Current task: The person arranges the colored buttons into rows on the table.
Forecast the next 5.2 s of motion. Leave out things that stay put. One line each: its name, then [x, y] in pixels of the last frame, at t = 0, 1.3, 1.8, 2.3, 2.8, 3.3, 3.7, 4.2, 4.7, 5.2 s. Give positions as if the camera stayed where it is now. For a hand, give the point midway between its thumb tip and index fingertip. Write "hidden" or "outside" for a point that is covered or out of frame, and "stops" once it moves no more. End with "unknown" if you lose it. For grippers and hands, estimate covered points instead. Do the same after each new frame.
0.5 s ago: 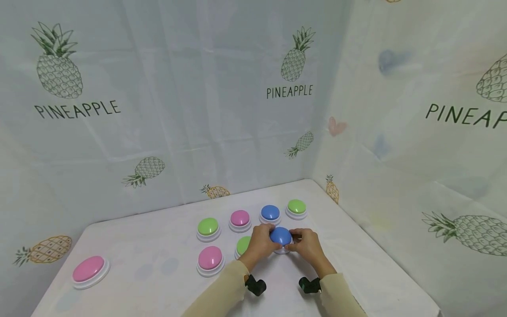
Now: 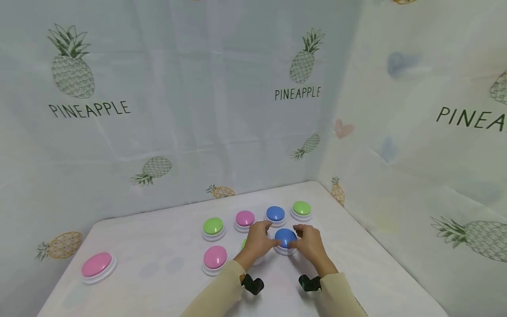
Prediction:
pink button with white base: [97, 266] [97, 266] [97, 266] [96, 262] [130, 259] [148, 261] [150, 262] [156, 256] [175, 242] [204, 236]
left hand: [278, 235] [181, 236] [111, 251] [94, 266] [130, 260] [151, 262] [152, 264] [156, 257] [177, 243] [207, 235]
right hand: [294, 239] [195, 242] [172, 250] [166, 253] [163, 260] [161, 265] [160, 266] [165, 259] [186, 244] [214, 237]

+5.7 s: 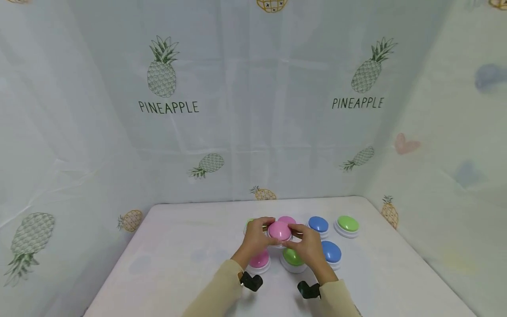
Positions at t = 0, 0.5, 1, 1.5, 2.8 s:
pink button with white base: [280, 232] [304, 235] [329, 241] [349, 246] [367, 252]
left hand: [279, 233] [305, 236] [330, 241] [352, 248] [374, 255]
right hand: [287, 237] [313, 240] [339, 247] [361, 254] [378, 259]

